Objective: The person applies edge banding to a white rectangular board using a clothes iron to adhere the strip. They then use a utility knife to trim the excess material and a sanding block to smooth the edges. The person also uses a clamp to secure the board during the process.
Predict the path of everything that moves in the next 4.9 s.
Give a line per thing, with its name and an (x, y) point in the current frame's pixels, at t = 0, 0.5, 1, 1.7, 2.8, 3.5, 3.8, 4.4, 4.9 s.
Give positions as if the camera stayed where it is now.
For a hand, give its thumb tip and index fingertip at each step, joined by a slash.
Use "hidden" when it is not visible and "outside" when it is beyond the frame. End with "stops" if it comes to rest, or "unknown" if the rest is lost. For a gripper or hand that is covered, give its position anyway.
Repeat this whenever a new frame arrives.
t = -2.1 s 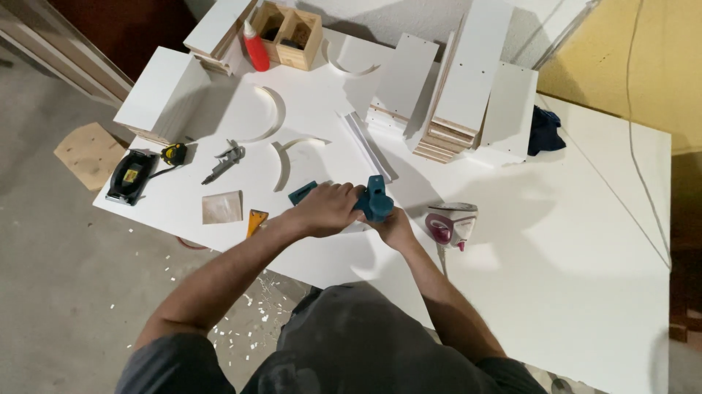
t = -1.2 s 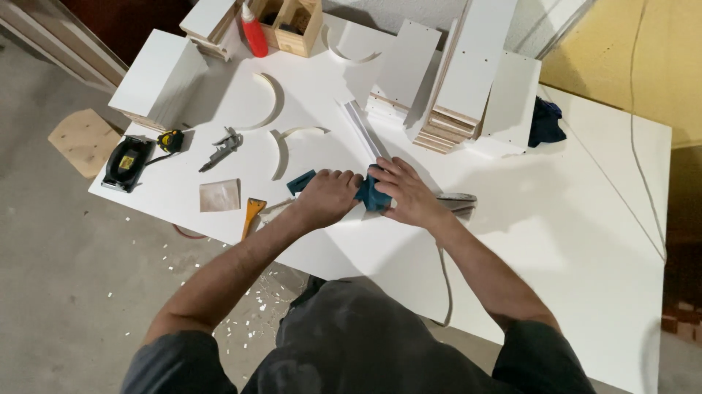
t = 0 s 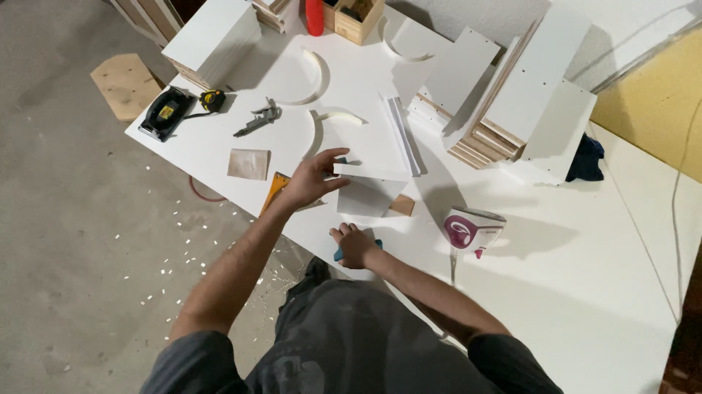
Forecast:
large teal edge-banding end cutter: (351, 252) (339, 244) (345, 199) (336, 178) (342, 174) (332, 182) (220, 212) (269, 123) (285, 122)
white rectangular board with corner holes: (369, 190) (367, 194) (369, 194) (357, 205) (366, 202) (364, 204) (367, 192) (363, 196) (383, 275)
left hand: (345, 184)/(347, 150) (345, 189)/(343, 155) (345, 185)/(343, 152) (345, 192)/(343, 153) (350, 156)/(341, 171) (333, 176)/(326, 181) (221, 213)/(221, 220) (281, 137)/(253, 121) (293, 148)/(264, 114)
right hand: (340, 263)/(332, 233) (340, 268)/(350, 239) (359, 209)/(369, 199) (351, 189)/(357, 180) (357, 191)/(363, 177) (344, 216)/(357, 170) (362, 191)/(360, 174) (372, 203)/(378, 189) (402, 316)/(398, 322)

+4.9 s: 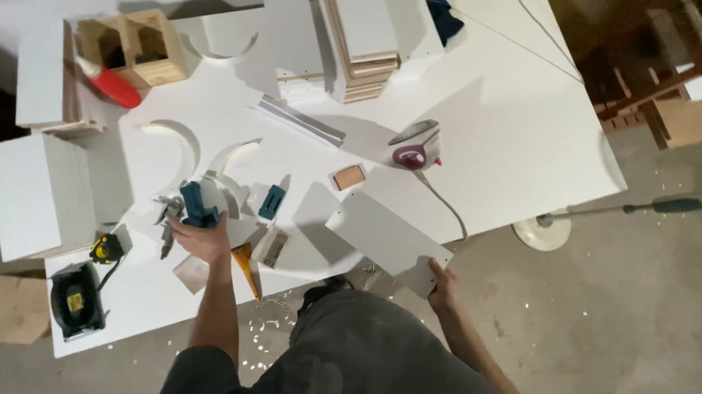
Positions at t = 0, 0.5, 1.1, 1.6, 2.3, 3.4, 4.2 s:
white rectangular board with corner holes: (388, 242) (360, 237) (346, 230) (349, 227) (347, 228) (345, 230) (348, 223)
small teal edge trimmer: (272, 201) (268, 195) (320, 269) (341, 307) (347, 295) (347, 331) (334, 323)
left hand: (224, 218)/(171, 218) (269, 204)/(256, 193) (321, 275)/(322, 260) (374, 269)/(383, 257) (376, 268)/(385, 257) (332, 290)/(376, 272) (379, 275)/(378, 264)
right hand: (430, 257)/(430, 262) (392, 274)/(394, 274) (328, 279)/(349, 272) (349, 304)/(362, 299) (354, 290)/(364, 287) (359, 321)/(361, 330) (340, 320)/(352, 315)

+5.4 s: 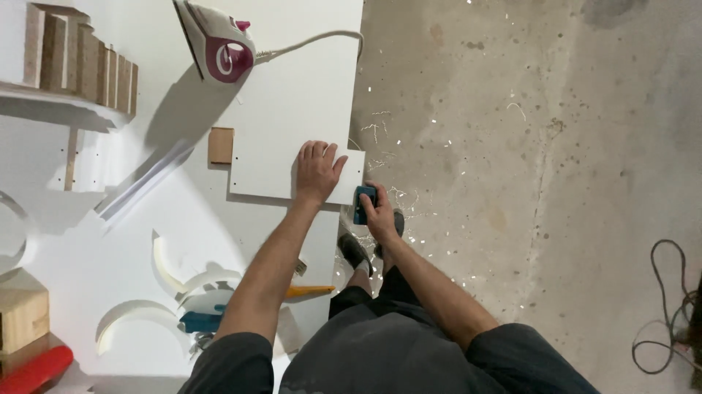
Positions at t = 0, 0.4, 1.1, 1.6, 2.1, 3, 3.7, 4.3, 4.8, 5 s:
small teal edge trimmer: (364, 205) (370, 161) (408, 183) (232, 234) (209, 238) stops
small brown wooden block: (222, 146) (222, 146) (222, 146) (222, 146) (223, 147) (341, 263) (356, 260) (370, 258) hidden hidden
folded sandpaper with printed backing: (299, 266) (299, 266) (299, 266) (299, 266) (299, 266) (334, 244) (371, 245) (362, 242) (358, 238) (366, 226)
left hand: (347, 157)/(335, 146) (347, 157)/(334, 147) (342, 159)/(336, 145) (243, 234)/(216, 224) (250, 247)/(238, 248) (329, 263)/(326, 244) (372, 275)/(373, 273) (365, 257)/(357, 250) (363, 254)/(362, 244) (364, 235)/(362, 227)
right hand: (362, 195)/(367, 181) (362, 153)/(367, 142) (413, 180)/(415, 171) (313, 241)/(311, 235) (221, 156)/(219, 129) (341, 274)/(324, 250) (371, 261)/(371, 262) (362, 282)/(366, 243) (361, 262)/(357, 243) (367, 245)/(369, 229)

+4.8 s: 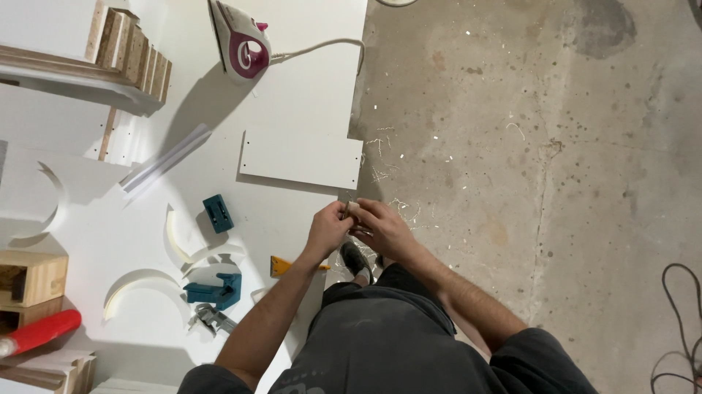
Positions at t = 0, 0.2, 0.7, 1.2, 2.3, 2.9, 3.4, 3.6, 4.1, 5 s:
folded sandpaper with printed backing: (353, 212) (361, 201) (370, 184) (366, 158) (361, 179) (356, 179) (324, 215) (313, 220) (314, 227) (314, 227)
yellow razor scraper: (287, 266) (287, 266) (287, 266) (287, 266) (287, 266) (287, 266) (287, 266) (287, 266) (311, 246) (353, 208)
left hand: (355, 222)/(356, 215) (356, 201)/(356, 199) (342, 138)/(336, 133) (344, 138)/(338, 137) stops
right hand: (354, 231)/(350, 210) (359, 211)/(362, 198) (363, 184)/(369, 177) (356, 164)/(361, 157) (357, 184)/(357, 175) (354, 186)/(351, 177) (328, 212)/(323, 207) (293, 234)/(294, 236) (305, 269)/(305, 260) (352, 202)/(348, 203)

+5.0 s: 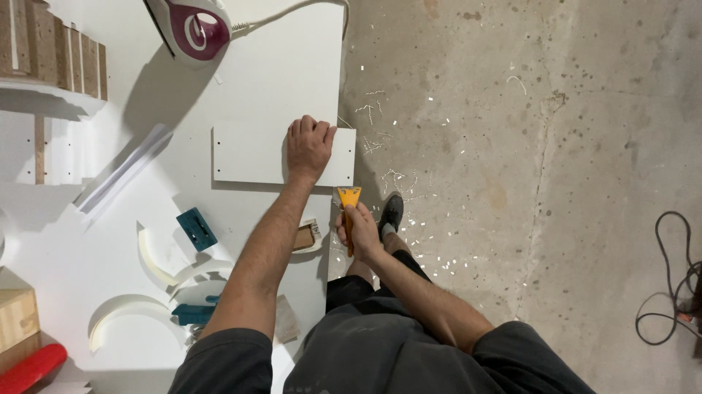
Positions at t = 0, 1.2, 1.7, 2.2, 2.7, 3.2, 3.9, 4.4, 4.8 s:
folded sandpaper with printed backing: (309, 236) (309, 236) (309, 236) (309, 236) (309, 236) (306, 222) (357, 180) (358, 166) (354, 152)
yellow razor scraper: (350, 213) (379, 146) (406, 186) (316, 281) (294, 277) stops
left hand: (335, 128)/(324, 132) (335, 130)/(325, 132) (417, 165)/(411, 166) (381, 133)/(375, 138) (309, 127)/(300, 128) (310, 127)/(301, 128) (307, 124)/(297, 132) stops
right hand: (348, 205)/(344, 206) (378, 143)/(372, 143) (405, 182)/(399, 182) (317, 288)/(316, 273) (293, 273)/(292, 268) (303, 237)/(299, 218) (352, 191)/(359, 178) (352, 176)/(355, 163) (352, 163)/(349, 155)

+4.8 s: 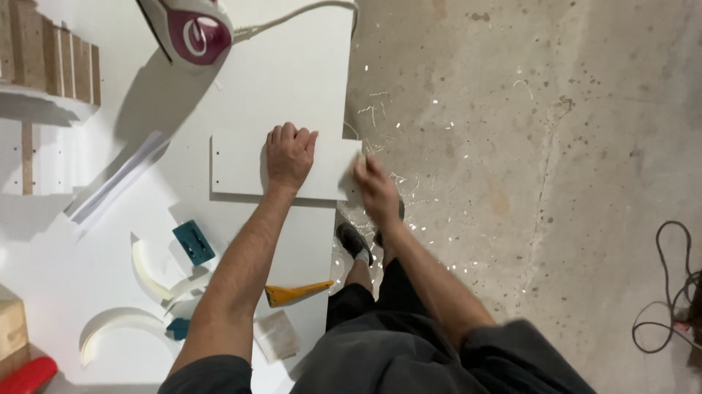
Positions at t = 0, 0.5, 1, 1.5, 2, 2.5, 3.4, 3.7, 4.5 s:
folded sandpaper with printed backing: (360, 165) (350, 153) (341, 192) (339, 140) (337, 176) (306, 242) stops
right hand: (357, 178)/(355, 169) (346, 183)/(343, 175) (339, 206)/(334, 198) (340, 150)/(335, 145) (338, 186)/(341, 190) (319, 232)/(331, 237) (366, 143)/(367, 154) (359, 140)/(363, 148) (353, 194)/(362, 197)

